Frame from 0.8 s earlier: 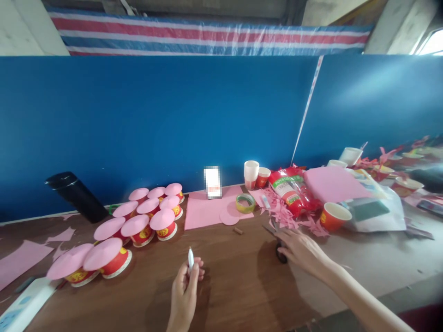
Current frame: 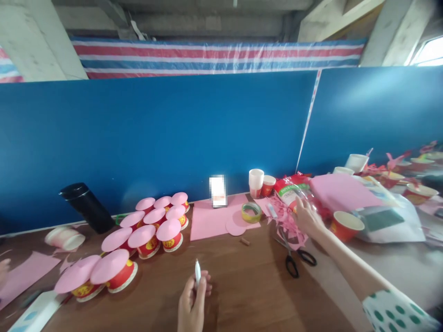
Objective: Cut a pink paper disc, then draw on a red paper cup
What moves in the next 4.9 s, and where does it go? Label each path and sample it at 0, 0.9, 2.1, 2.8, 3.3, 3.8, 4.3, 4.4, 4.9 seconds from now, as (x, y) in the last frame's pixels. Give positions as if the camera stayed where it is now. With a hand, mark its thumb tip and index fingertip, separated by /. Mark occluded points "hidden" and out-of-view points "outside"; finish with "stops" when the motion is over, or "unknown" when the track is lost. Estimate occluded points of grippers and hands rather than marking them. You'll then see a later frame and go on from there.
white marker pen: (197, 271) (199, 269) (199, 270) (199, 271) (199, 270) (203, 268) (227, 240) (228, 242) (227, 244)
red plastic package with green and white label: (295, 192) (295, 193) (296, 195) (295, 195) (298, 195) (302, 198) (302, 198) (302, 198) (301, 193)
left hand: (206, 278)/(205, 271) (206, 277)/(207, 272) (207, 277)/(207, 273) (206, 278)/(206, 273) (207, 278)/(206, 272) (212, 278)/(211, 271) (233, 248)/(232, 241) stops
right hand: (292, 208)/(296, 195) (297, 209)/(299, 196) (301, 215)/(305, 202) (299, 215)/(306, 201) (288, 221)/(292, 204) (251, 287)/(240, 255) (295, 233)/(293, 218) (297, 229)/(297, 216) (293, 221)/(296, 209)

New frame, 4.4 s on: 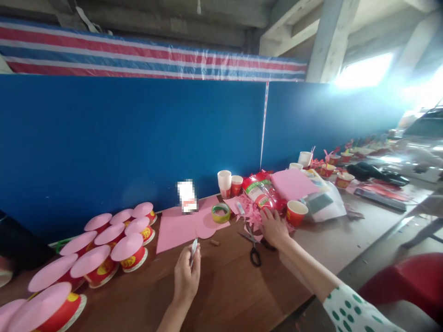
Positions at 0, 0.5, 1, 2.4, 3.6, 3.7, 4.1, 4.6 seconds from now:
white marker pen: (194, 249) (194, 251) (191, 249) (199, 251) (203, 252) (199, 251) (188, 248) (189, 248)
left hand: (199, 252)/(199, 246) (200, 255)/(200, 248) (194, 254)/(197, 246) (202, 255)/(206, 240) (205, 257)/(207, 245) (202, 254)/(203, 244) (194, 249)/(194, 242) (194, 250)/(195, 246)
right hand: (260, 223)/(261, 211) (258, 216)/(260, 205) (235, 236)/(229, 220) (204, 259)/(197, 255) (203, 264)/(200, 257) (202, 266)/(200, 254) (213, 248)/(210, 240) (227, 221)/(222, 213)

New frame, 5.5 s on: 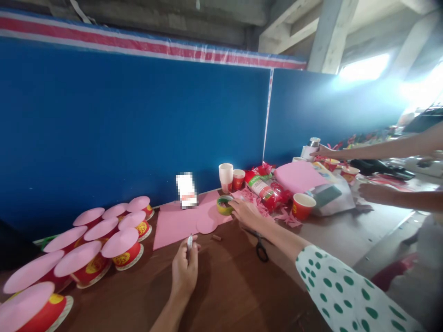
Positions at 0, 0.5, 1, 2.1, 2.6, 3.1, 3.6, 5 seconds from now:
white marker pen: (190, 243) (190, 242) (187, 243) (175, 257) (160, 257) (171, 265) (169, 263) (200, 229)
red paper cup with gold emblem: hidden hidden hidden (191, 230) (181, 240) (188, 245) (185, 245) (179, 246)
left hand: (195, 244)/(195, 238) (195, 244)/(195, 238) (193, 243)/(194, 238) (195, 245)/(181, 233) (184, 244)/(178, 237) (189, 249)/(181, 237) (187, 249)/(183, 244) (170, 242)/(174, 239)
right hand: (234, 211)/(228, 204) (234, 175)/(231, 171) (225, 173)/(226, 173) (210, 226)/(198, 237) (190, 266)/(190, 251) (185, 272)/(178, 261) (184, 282)/(180, 273) (211, 233)/(207, 235)

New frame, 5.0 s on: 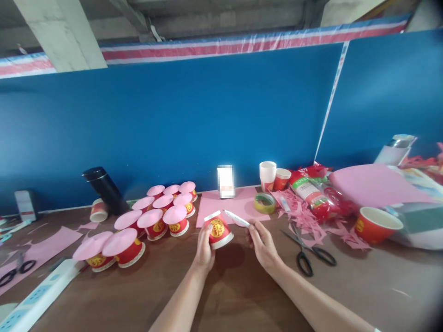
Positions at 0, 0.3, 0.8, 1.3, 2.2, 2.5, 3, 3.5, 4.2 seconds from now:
white marker pen: (239, 219) (243, 214) (253, 220) (251, 224) (243, 202) (251, 179) (307, 153) (232, 196) (256, 230)
left hand: (212, 224)/(215, 222) (209, 222)/(217, 218) (206, 220)/(218, 216) (210, 222)/(215, 218) (207, 219)/(221, 215) (204, 219)/(220, 217) (207, 220)/(223, 218) (202, 220)/(218, 217) (213, 221)/(220, 219)
right hand: (249, 226)/(244, 227) (254, 221)/(248, 220) (268, 212)/(265, 222) (260, 217)/(264, 224) (256, 197)/(251, 199) (257, 179)/(256, 178) (315, 148)/(296, 158) (239, 192)/(228, 194) (252, 229)/(254, 230)

